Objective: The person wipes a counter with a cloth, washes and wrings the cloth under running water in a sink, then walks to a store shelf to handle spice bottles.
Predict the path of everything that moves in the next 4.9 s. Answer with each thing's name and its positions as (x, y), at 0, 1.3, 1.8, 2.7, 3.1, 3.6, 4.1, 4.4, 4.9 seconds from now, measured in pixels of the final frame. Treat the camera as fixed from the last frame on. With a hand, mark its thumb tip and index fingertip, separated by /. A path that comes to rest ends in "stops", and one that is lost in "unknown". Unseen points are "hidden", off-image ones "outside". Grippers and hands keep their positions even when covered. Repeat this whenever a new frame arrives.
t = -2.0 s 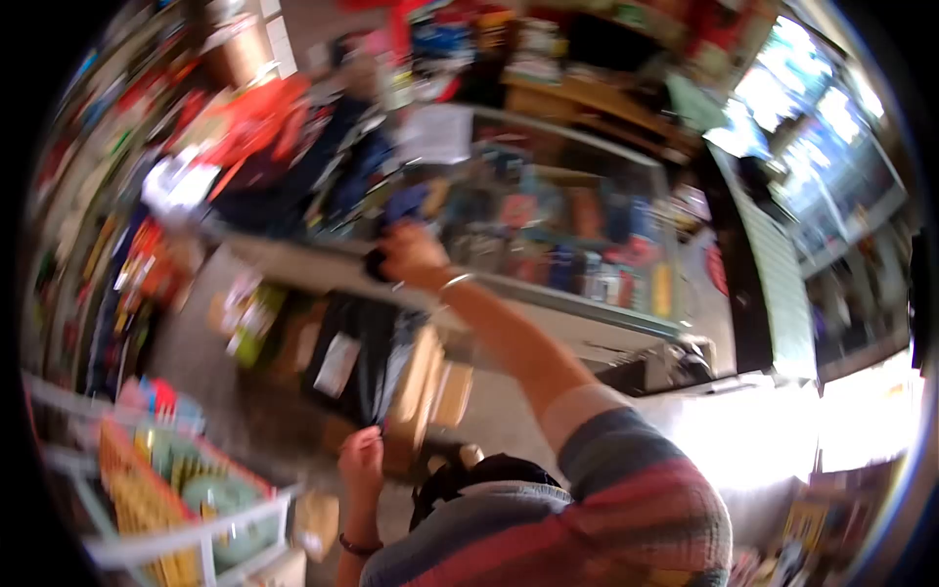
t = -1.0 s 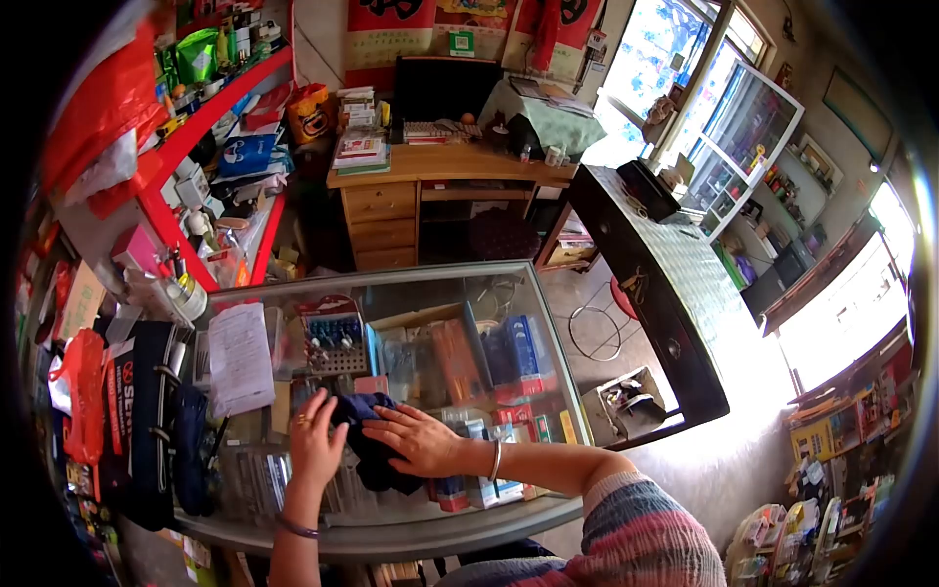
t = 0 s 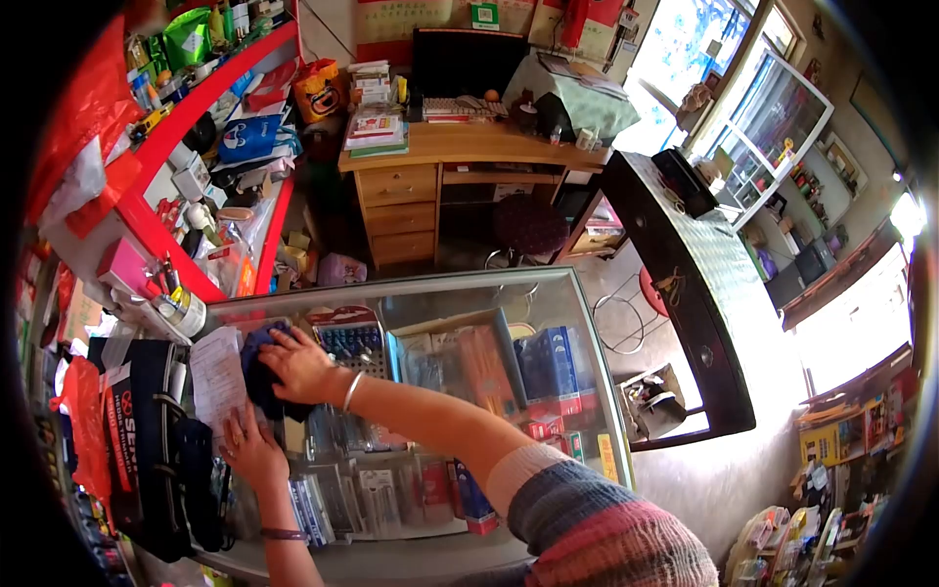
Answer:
dark blue cloth: (268, 370) (584, 395) (543, 404) (653, 519) outside outside outside outside outside
left hand: (259, 428)/(247, 403) (259, 415)/(240, 393) outside outside outside outside outside outside outside
right hand: (280, 389)/(267, 353) (593, 432)/(589, 404) (533, 425)/(542, 396) (662, 519)/(665, 509) outside outside outside outside outside

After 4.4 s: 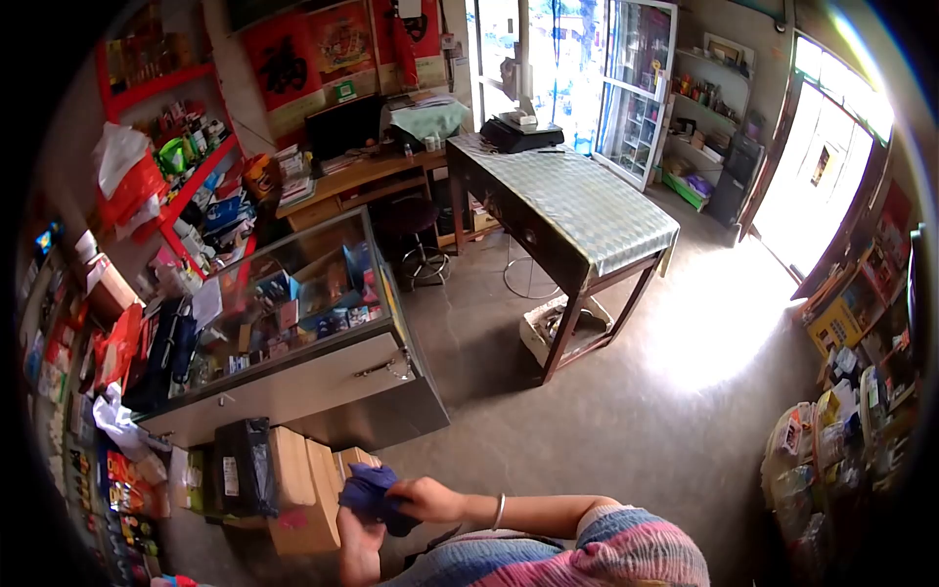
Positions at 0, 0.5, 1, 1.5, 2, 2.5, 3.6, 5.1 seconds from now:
dark blue cloth: (376, 497) (351, 540) (302, 550) (358, 563) (359, 542) (313, 525) (342, 541) (222, 572)
left hand: (349, 483)/(370, 470) (318, 560)/(314, 553) (327, 551)/(328, 534) (347, 549)/(364, 533) (317, 540)/(341, 522) (224, 559)/(263, 526) (283, 555)/(295, 534) (163, 580)/(165, 571)
right hand: (399, 508)/(384, 495) (337, 521)/(333, 507) (290, 536)/(278, 532) (345, 544)/(351, 519) (365, 478)/(366, 483) (371, 439)/(354, 439) (384, 466)/(373, 462) (222, 464)/(222, 467)

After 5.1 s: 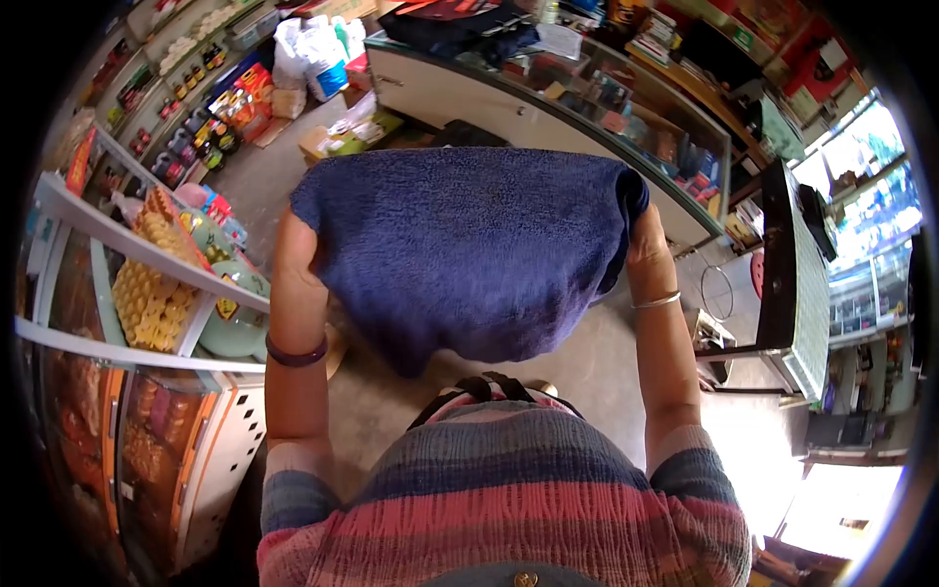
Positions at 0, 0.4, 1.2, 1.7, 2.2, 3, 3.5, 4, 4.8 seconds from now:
dark blue cloth: (467, 249) (386, 298) (250, 145) (241, 120) (205, 114) (172, 101) (147, 113) (134, 123) (91, 210)
left hand: (322, 183)/(345, 176) (347, 269)/(370, 268) (249, 132)/(263, 124) (235, 116)/(246, 113) (204, 108)/(213, 106) (170, 98)/(174, 98) (151, 108)/(147, 111) (136, 120)/(135, 124) (89, 213)/(91, 218)
right hand: (626, 180)/(602, 176) (403, 280)/(391, 283) (259, 137)/(231, 136) (197, 27)/(184, 21) (174, 40)/(169, 33) (157, 45)/(151, 43) (149, 105)/(148, 111) (132, 123)/(129, 130) (84, 216)/(86, 224)

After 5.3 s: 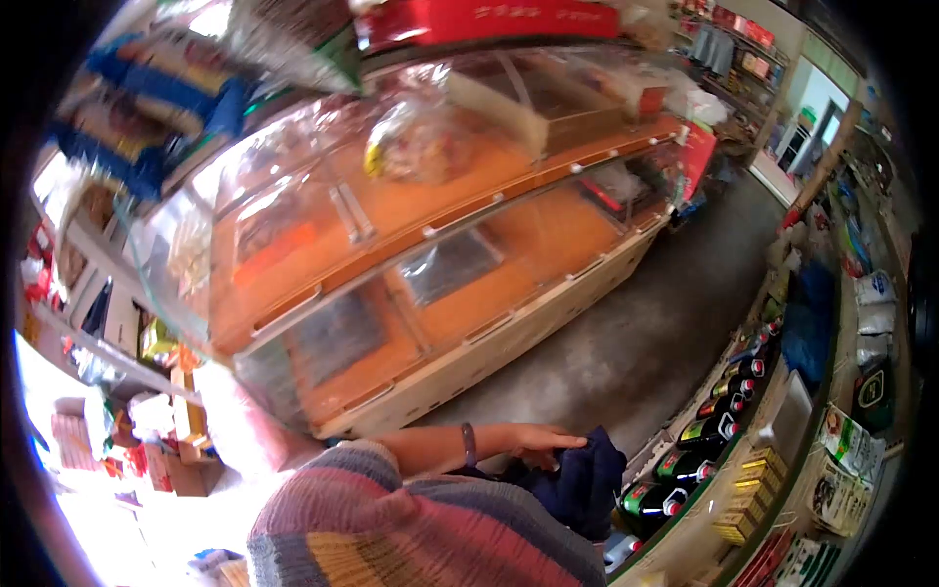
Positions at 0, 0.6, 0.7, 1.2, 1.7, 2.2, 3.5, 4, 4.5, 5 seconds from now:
dark blue cloth: (581, 481) (688, 309) (700, 294) (754, 255) (765, 213) (782, 191) (795, 159) (799, 149) (798, 140) (806, 149)
left hand: (583, 441)/(586, 451) (682, 285)/(684, 295) (696, 265)/(698, 275) (755, 228)/(754, 241) (760, 191)/(760, 199) (780, 178)/(779, 182) (797, 155)/(796, 158) (797, 148)/(796, 149) (795, 139)/(796, 142) (802, 145)/(803, 147)
right hand: (569, 462)/(583, 438) (696, 304)/(689, 291) (711, 297)/(704, 288) (766, 271)/(760, 265) (774, 220)/(770, 219) (790, 201)/(786, 200) (798, 162)/(795, 162) (801, 150)/(800, 149) (802, 139)/(802, 138) (809, 150)/(809, 150)

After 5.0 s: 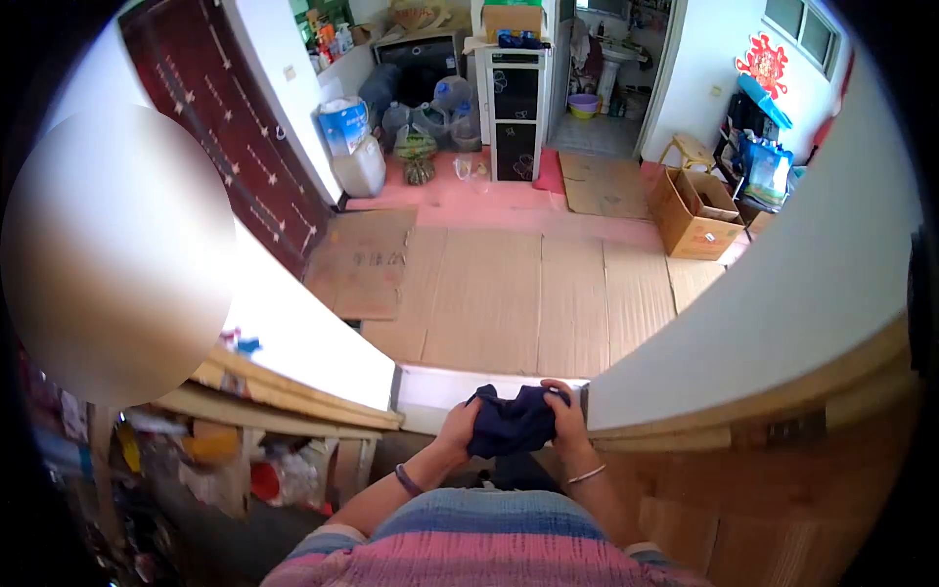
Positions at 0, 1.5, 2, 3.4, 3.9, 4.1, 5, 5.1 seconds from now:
dark blue cloth: (514, 420) (599, 110) (602, 74) (619, 34) (618, 39) (614, 42) stops
left hand: (477, 396)/(492, 402) (574, 93)/(576, 102) (586, 63)/(587, 69) (616, 33)/(618, 36) (616, 37)/(614, 39) (614, 40)/(612, 42) stops
right hand: (545, 395)/(544, 384) (625, 111)/(622, 113) (619, 78)/(619, 82) (620, 33)/(621, 32) (626, 37)/(625, 33) (624, 40)/(622, 38) (629, 34)/(627, 33) (632, 36)/(630, 35)

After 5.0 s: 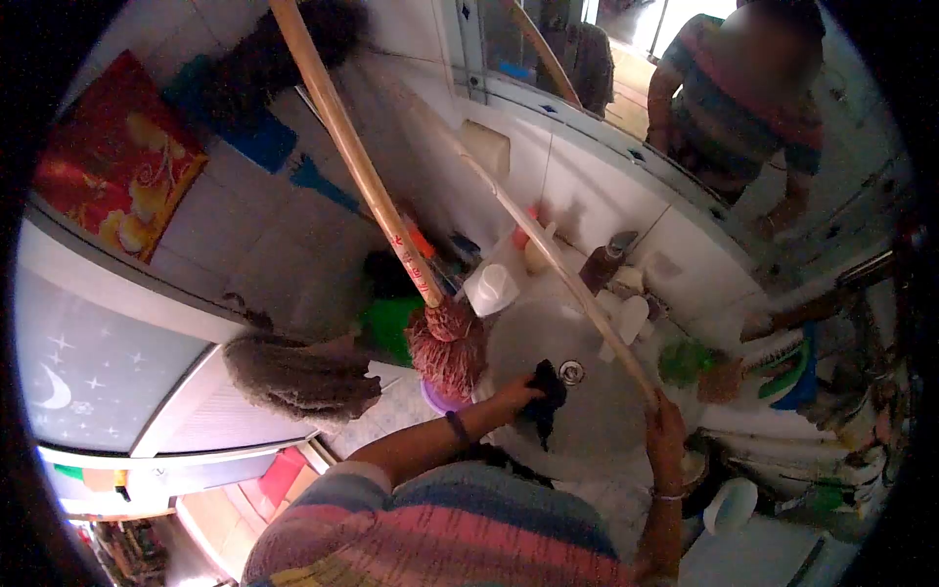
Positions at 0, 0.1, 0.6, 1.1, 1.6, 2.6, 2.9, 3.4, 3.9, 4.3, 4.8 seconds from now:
gray mop with pale wooden handle: (550, 252) (550, 236) (589, 212) (629, 258) (608, 275) (567, 247) (556, 225) (605, 188) (527, 231) (548, 275) (553, 286)
right hand: (650, 413)/(659, 390) (661, 426)/(668, 404) (691, 447)/(701, 424) (685, 383)/(695, 358) (656, 362)/(665, 341) (657, 373)/(662, 356) (667, 387)/(676, 373) (688, 417)/(696, 402) (646, 407)/(652, 390) (641, 411)/(656, 389) (614, 365)/(625, 340)

